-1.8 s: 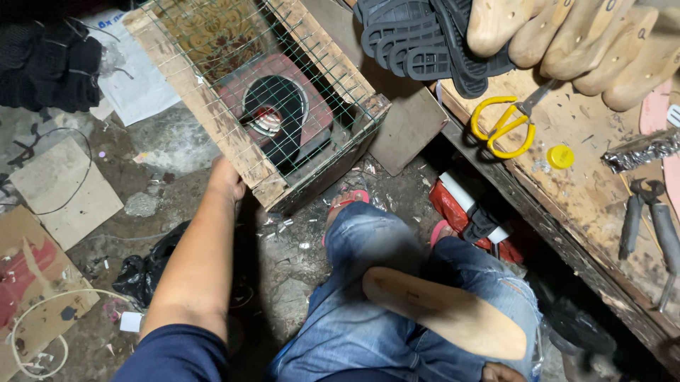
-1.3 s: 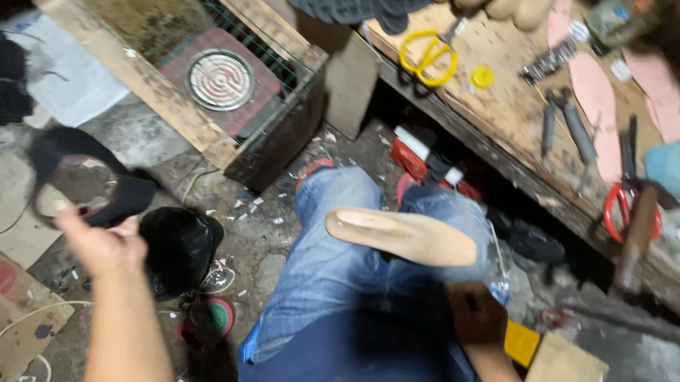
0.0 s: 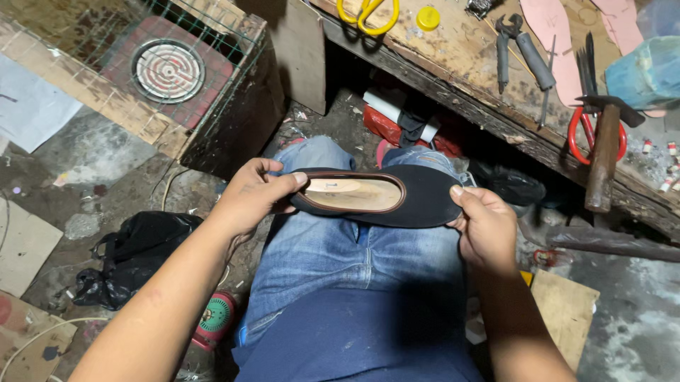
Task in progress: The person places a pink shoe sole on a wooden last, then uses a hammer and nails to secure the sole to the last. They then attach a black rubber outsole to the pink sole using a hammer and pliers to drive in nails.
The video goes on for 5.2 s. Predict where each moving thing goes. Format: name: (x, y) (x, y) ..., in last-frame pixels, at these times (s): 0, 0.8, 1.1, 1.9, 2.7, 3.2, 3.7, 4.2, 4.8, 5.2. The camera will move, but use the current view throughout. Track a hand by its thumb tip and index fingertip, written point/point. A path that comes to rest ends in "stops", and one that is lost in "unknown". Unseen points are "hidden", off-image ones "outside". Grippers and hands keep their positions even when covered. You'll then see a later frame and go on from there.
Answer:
wooden shoe last with pink sole: (367, 196) (373, 202) (397, 199) (387, 200) (389, 204) (393, 206) (444, 251) (410, 248) (397, 235) (332, 166)
black shoe upper with brown trim: (409, 197) (420, 205) (434, 203) (428, 204) (429, 206) (438, 212) (461, 192) (418, 185) (402, 168) (321, 175)
left hand: (300, 176)/(286, 168) (300, 185)/(296, 178) (328, 174)/(332, 175) (319, 177)/(320, 171) (325, 185)/(325, 180) (324, 184)/(325, 181) (406, 258)/(392, 257) (437, 155)/(431, 136) (418, 124)/(410, 123) (295, 89)/(309, 103)
right hand: (458, 191)/(455, 193) (462, 207)/(464, 208) (472, 207)/(475, 207) (464, 211)/(467, 207) (464, 210)/(468, 206) (477, 217)/(477, 219) (521, 124)/(525, 121) (442, 123)/(440, 100) (428, 98)/(426, 82) (409, 190)/(395, 180)

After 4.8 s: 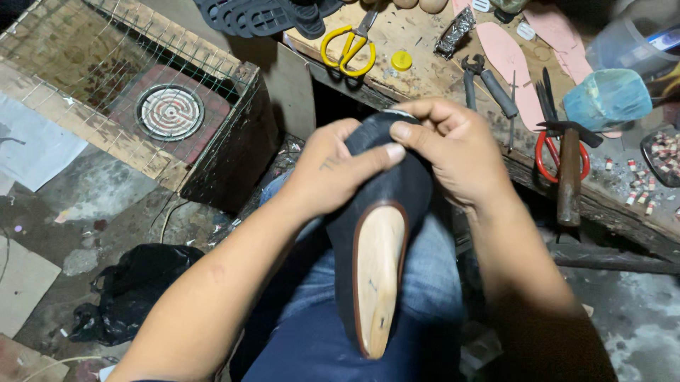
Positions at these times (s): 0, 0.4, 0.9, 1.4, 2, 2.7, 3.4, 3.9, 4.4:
wooden shoe last with pink sole: (380, 255) (322, 194) (315, 192) (314, 183) (319, 189) (297, 188) (298, 186) (313, 196) (306, 188)
black shoe upper with brown trim: (382, 193) (312, 203) (311, 203) (314, 196) (317, 199) (313, 196) (316, 199) (312, 205) (283, 181)
left hand: (393, 154)/(387, 153) (286, 126)/(300, 138) (277, 138)/(296, 144) (263, 146)/(285, 146) (269, 156)/(287, 152) (256, 155)/(284, 150) (275, 146)/(297, 148) (274, 150)/(292, 152) (238, 132)/(247, 131)
right hand: (401, 131)/(399, 118) (394, 214)/(380, 205) (378, 223)/(369, 223) (352, 243)/(373, 199) (333, 227)/(360, 175) (367, 222)/(365, 217) (354, 239)/(351, 238) (337, 232)/(354, 205) (357, 229)/(366, 193)

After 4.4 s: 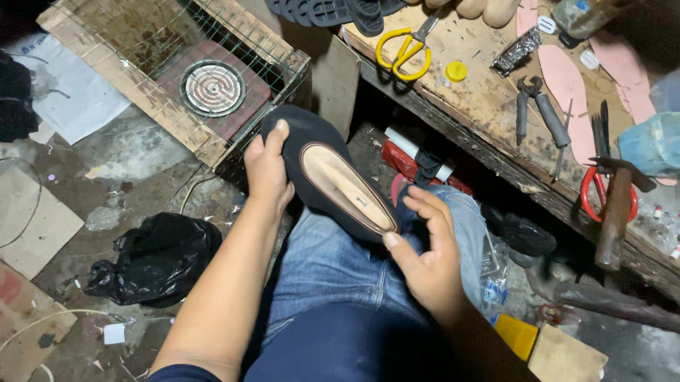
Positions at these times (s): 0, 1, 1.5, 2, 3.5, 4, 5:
wooden shoe last with pink sole: (340, 186) (432, 219) (412, 251) (417, 243) (374, 180) (372, 181) (377, 202)
black shoe upper with brown trim: (319, 175) (445, 189) (436, 211) (434, 187) (379, 141) (377, 140) (409, 226)
grey-handled pincer pliers: (538, 108) (538, 108) (538, 108) (538, 108) (584, 92) (578, 92) (471, 292)
left hand: (283, 120)/(292, 120) (432, 251)/(410, 192) (434, 231)/(431, 196) (436, 218)/(442, 197) (377, 174)/(381, 144) (372, 172)/(375, 141) (429, 252)/(451, 222)
right hand: (390, 237)/(406, 201) (459, 218)/(492, 177) (450, 196)/(441, 200) (452, 181)/(446, 185) (574, 107)/(577, 115) (596, 120)/(585, 121) (466, 353)/(441, 315)

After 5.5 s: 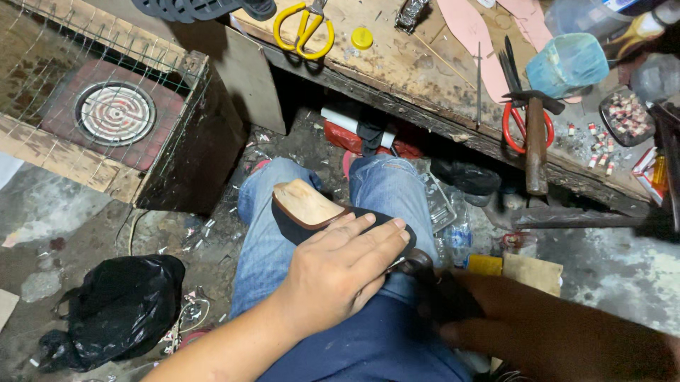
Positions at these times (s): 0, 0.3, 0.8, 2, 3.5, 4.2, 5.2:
wooden shoe last with pink sole: (312, 208) (312, 209) (315, 187) (265, 179) (280, 185) (348, 242) (357, 213)
black shoe upper with brown trim: (340, 225) (342, 226) (320, 175) (241, 158) (260, 156) (379, 231) (388, 202)
grey-handled pincer pliers: (430, 281) (431, 281) (358, 197) (256, 198) (408, 282) stops
wooden-handled hammer: (535, 140) (535, 140) (535, 140) (535, 140) (542, 136) (487, 213) (513, 141)
left hand: (381, 271)/(403, 232) (381, 272)/(403, 235) (328, 190)/(327, 145) (223, 158)/(233, 136) (268, 180)/(249, 140) (377, 208)/(380, 206) (377, 178)/(386, 160)
right hand: (438, 337)/(425, 314) (443, 338)/(434, 314) (354, 217)/(363, 208) (285, 224)/(300, 200) (521, 167)/(532, 175) (457, 226)/(460, 223) (503, 169)/(528, 146)

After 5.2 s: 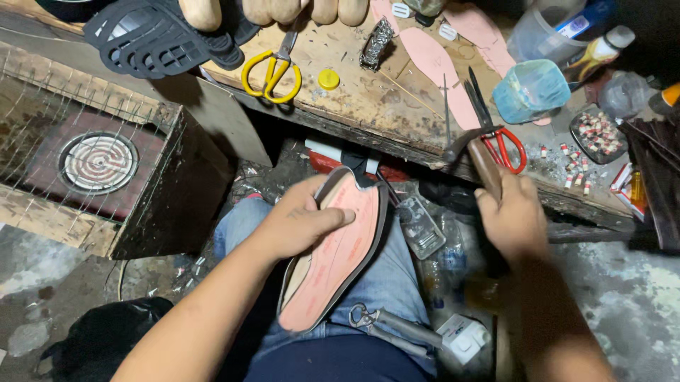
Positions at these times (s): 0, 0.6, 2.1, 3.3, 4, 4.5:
wooden shoe last with pink sole: (331, 253) (332, 215) (263, 237) (279, 230) (285, 222) (303, 234)
black shoe upper with brown trim: (361, 239) (312, 171) (258, 220) (298, 242) (305, 234) (299, 220)
grey-handled pincer pliers: (391, 327) (370, 317) (280, 244) (273, 296) (284, 297) (271, 270)
wooden-handled hammer: (484, 168) (506, 168) stops
left hand: (348, 216)/(357, 197) (333, 212)/(320, 170) (281, 238)/(248, 213) (275, 287)/(268, 254) (271, 286)/(276, 258) (268, 260)/(265, 233)
right hand: (480, 194)/(502, 169) (369, 326)/(378, 287) (293, 245)/(306, 225) (303, 292)/(312, 272) (311, 297)/(310, 271) (297, 269)/(306, 255)

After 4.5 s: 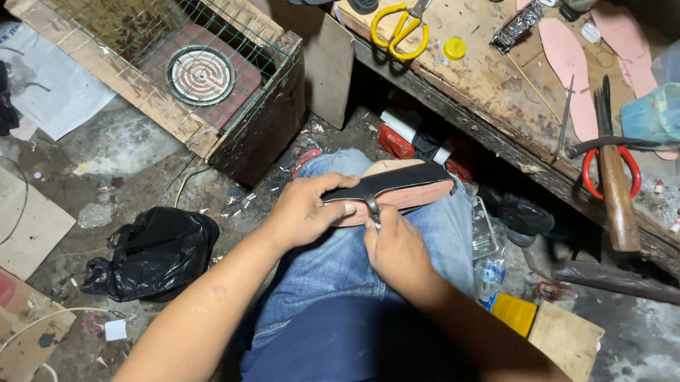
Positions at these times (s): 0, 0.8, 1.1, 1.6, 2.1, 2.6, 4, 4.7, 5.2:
wooden shoe last with pink sole: (391, 195) (397, 194) (396, 192) (345, 185) (361, 177) (374, 197) (382, 186) stops
black shoe upper with brown trim: (391, 180) (397, 183) (394, 182) (329, 146) (435, 184) (439, 220) (447, 206) (456, 199) (452, 201)
grey-handled pincer pliers: (374, 214) (371, 228) (388, 222) (429, 210) (457, 229) (487, 260) (469, 234) (467, 233) (462, 233)
left hand: (351, 209)/(354, 183) (358, 203)/(361, 181) (354, 214)/(356, 178) (330, 181)/(321, 144) (425, 209)/(440, 153) (446, 242)/(482, 201) (458, 218)/(464, 189) (446, 212)/(463, 184) (447, 219)/(461, 188)
right hand: (368, 227)/(380, 218) (371, 244)/(381, 229) (380, 241)/(390, 219) (405, 227)/(414, 207) (450, 251)/(447, 217) (480, 283)/(489, 241) (456, 243)/(466, 236) (457, 249)/(459, 216) (451, 240)/(456, 236)

